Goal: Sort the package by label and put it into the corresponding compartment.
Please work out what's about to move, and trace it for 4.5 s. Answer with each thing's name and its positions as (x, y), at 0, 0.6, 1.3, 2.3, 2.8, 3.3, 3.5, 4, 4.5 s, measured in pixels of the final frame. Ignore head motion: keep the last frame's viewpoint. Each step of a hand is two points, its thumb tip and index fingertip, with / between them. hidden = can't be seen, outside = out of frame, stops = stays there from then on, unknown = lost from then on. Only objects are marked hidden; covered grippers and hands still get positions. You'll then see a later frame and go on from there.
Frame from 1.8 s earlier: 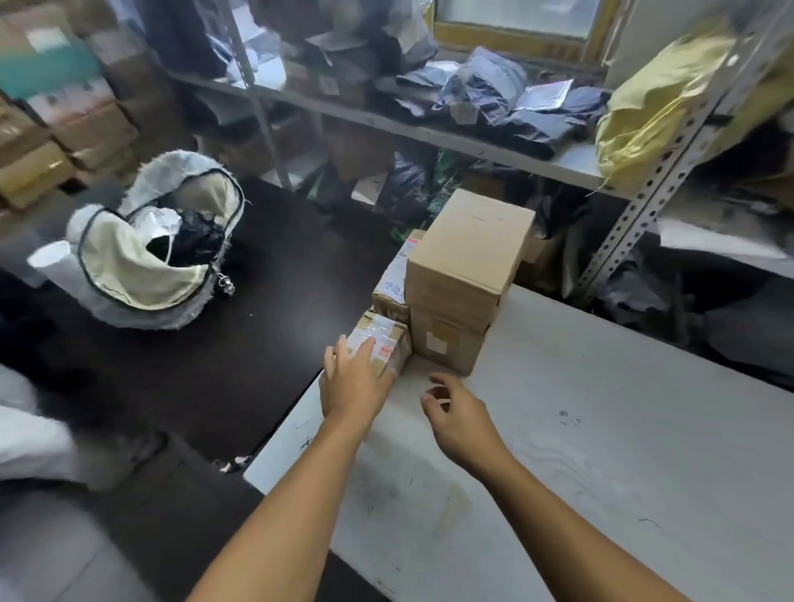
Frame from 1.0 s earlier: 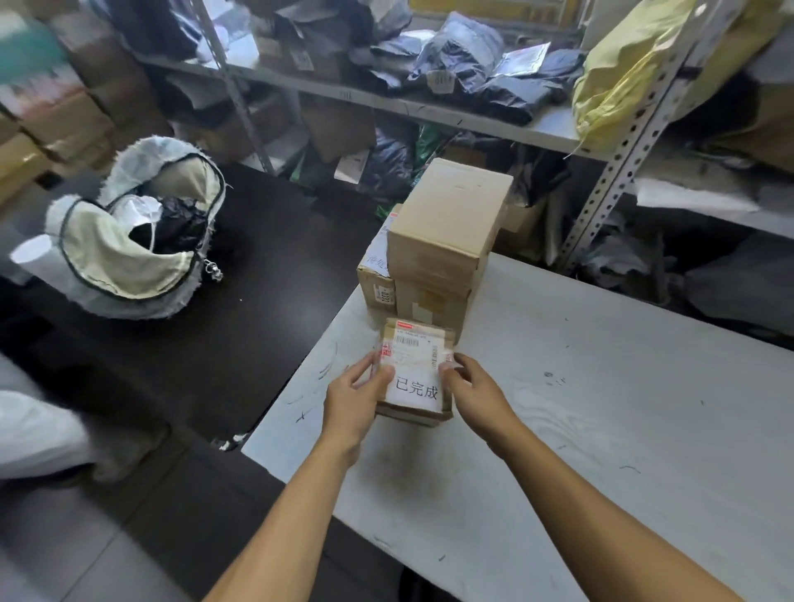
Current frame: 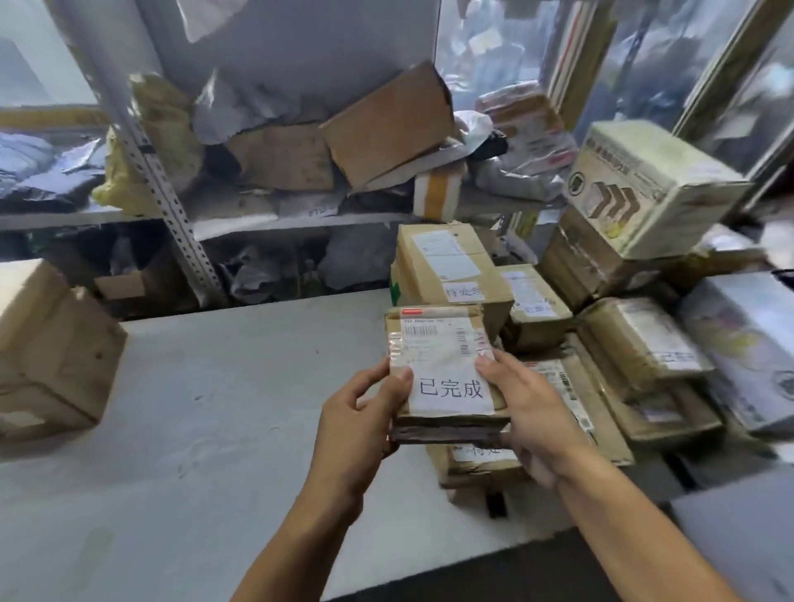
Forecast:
small taped box labeled 已完成: (444, 372) (614, 385) (623, 320) (618, 320) (644, 323) stops
plain brown cardboard box labeled 待处理: (27, 320) (27, 320) (27, 320) (27, 320) (27, 320) (27, 320) (27, 320) (27, 320) outside
left hand: (401, 371)/(404, 358) (639, 374)/(620, 360) (703, 311)/(668, 301) (701, 313)/(659, 298) (672, 292)/(653, 272) (417, 328)/(385, 304) (267, 380)/(230, 357) outside outside
right hand: (474, 361)/(458, 349) (713, 375)/(691, 364) (714, 305)/(698, 302) (719, 303)/(712, 282) (711, 290)/(699, 261) (466, 320)/(454, 283) (322, 362)/(314, 318) (82, 375)/(87, 340) (5, 336)/(47, 323)

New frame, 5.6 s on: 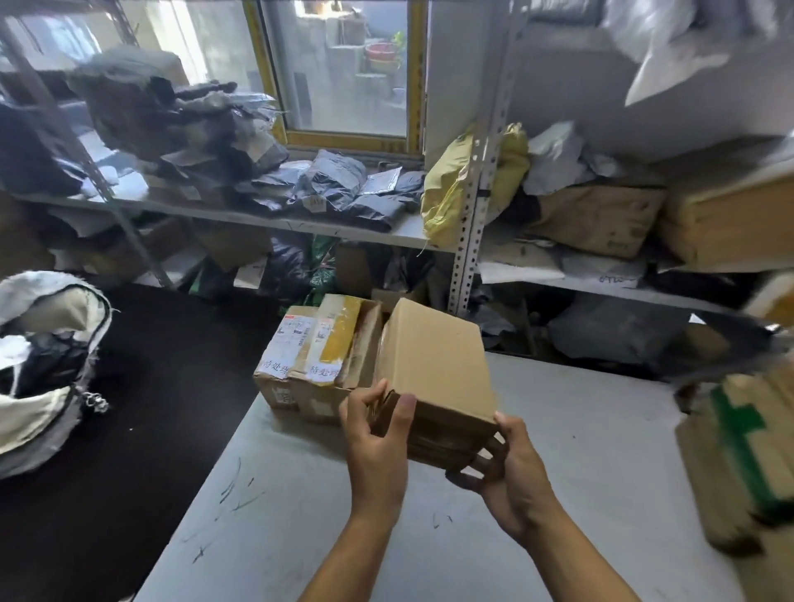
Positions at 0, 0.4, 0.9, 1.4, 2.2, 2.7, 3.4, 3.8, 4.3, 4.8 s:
plain brown cardboard box labeled 待处理: (434, 379) (588, 433) (672, 499) (617, 483) (736, 491) outside outside outside outside outside
left hand: (412, 394)/(396, 385) (602, 477)/(559, 451) (715, 525)/(652, 499) (601, 515)/(603, 509) outside/(717, 510) outside outside outside outside outside
right hand: (490, 416)/(467, 414) (663, 485)/(647, 462) (746, 546)/(709, 500) (703, 530)/(690, 486) outside outside outside outside outside outside

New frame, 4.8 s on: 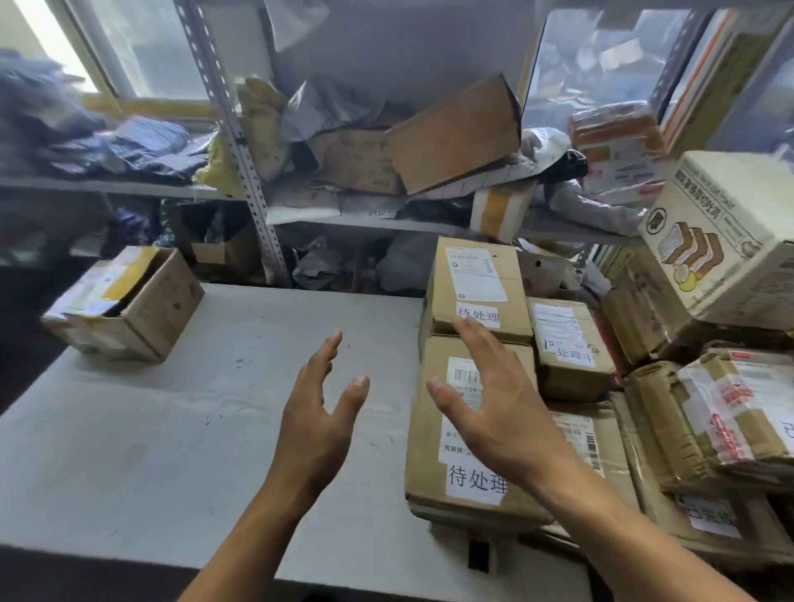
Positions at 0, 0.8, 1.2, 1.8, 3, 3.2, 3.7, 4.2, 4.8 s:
cardboard box with yellow tape: (134, 302) (134, 302) (136, 296) (206, 291) (477, 221) (495, 204) (490, 239) (490, 239) (496, 235)
left hand: (363, 375)/(340, 329) (55, 304)/(45, 293) (77, 302)/(67, 294) (132, 286)/(143, 280) (387, 176)/(396, 170) (430, 137)/(440, 145) (458, 179)/(467, 191) (455, 178)/(445, 186) (389, 204)/(355, 150)
right hand: (429, 379)/(453, 309) (122, 299)/(156, 283) (123, 299)/(144, 300) (224, 288)/(215, 290) (551, 193)/(512, 205) (573, 165)/(505, 183) (566, 203)/(529, 214) (580, 187)/(540, 204) (439, 211)/(463, 139)

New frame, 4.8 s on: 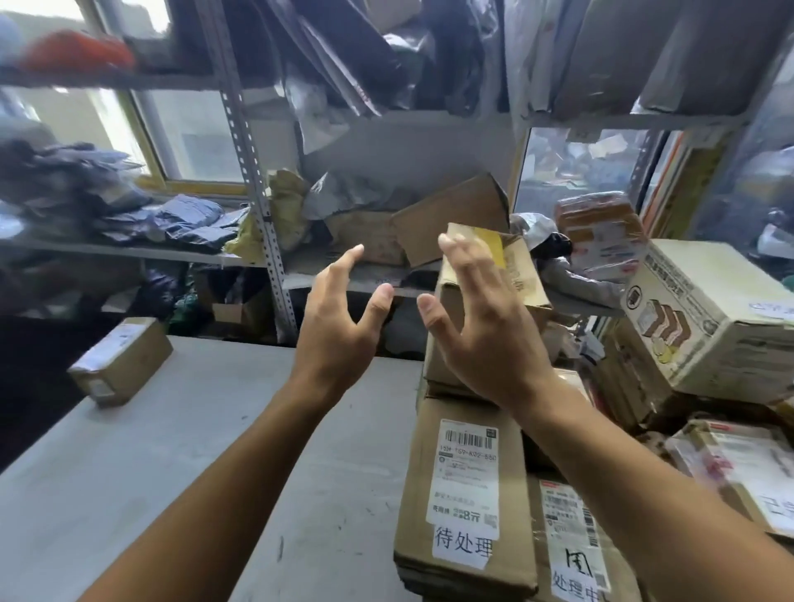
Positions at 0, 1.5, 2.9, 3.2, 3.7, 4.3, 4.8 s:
narrow cardboard box with white label: (120, 359) (135, 361) (219, 371) (240, 388) (307, 436) (478, 440) (479, 436)
left hand: (385, 285)/(360, 241) (74, 358)/(75, 355) (156, 373)/(171, 345) (153, 408)/(176, 360) (199, 488)/(233, 403) (473, 506)/(459, 417) (470, 472)/(461, 407)
right hand: (424, 293)/(445, 237) (115, 354)/(132, 352) (199, 374)/(211, 352) (195, 410)/(219, 377) (249, 501)/(296, 432) (529, 515)/(527, 441) (510, 490)/(525, 432)

